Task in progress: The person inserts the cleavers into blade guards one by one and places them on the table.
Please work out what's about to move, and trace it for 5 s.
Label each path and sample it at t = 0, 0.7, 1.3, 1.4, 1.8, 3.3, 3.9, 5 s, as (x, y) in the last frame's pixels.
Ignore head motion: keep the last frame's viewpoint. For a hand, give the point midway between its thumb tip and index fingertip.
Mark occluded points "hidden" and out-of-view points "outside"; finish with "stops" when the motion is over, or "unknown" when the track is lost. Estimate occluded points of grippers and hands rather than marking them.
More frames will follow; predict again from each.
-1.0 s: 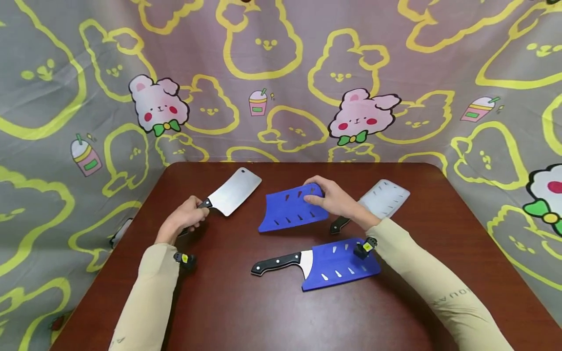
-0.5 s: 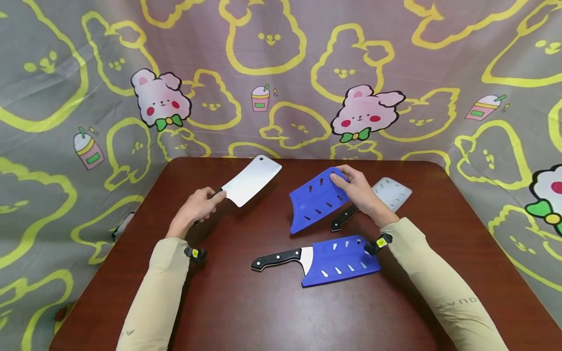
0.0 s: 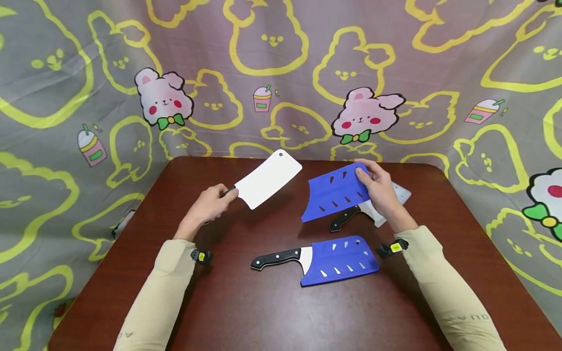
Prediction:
steel cleaver with black handle: (260, 183) (272, 183) (275, 182) (276, 181) (280, 184) (290, 217) (288, 211) (299, 214)
blue plastic blade guard: (337, 192) (352, 180) (354, 175) (356, 175) (363, 174) (357, 195) (352, 191) (318, 209)
left hand: (232, 197) (240, 196) (242, 195) (244, 195) (250, 195) (264, 219) (263, 213) (275, 216)
right hand: (356, 164) (377, 153) (382, 147) (383, 147) (389, 148) (383, 156) (380, 157) (345, 177)

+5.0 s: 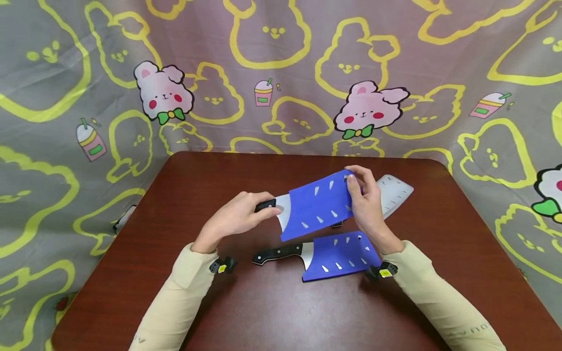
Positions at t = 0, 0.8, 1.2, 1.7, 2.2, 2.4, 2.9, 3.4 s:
steel cleaver with black handle: (301, 210) (302, 209) (302, 207) (300, 206) (298, 197) stops
blue plastic blade guard: (320, 205) (321, 205) (320, 203) (317, 201) (313, 194) stops
left hand: (277, 212) (283, 210) (280, 210) (272, 210) (265, 201) (266, 199) (272, 199) (272, 196)
right hand: (348, 172) (345, 173) (341, 178) (340, 183) (337, 180) (334, 181) (327, 184) (324, 186)

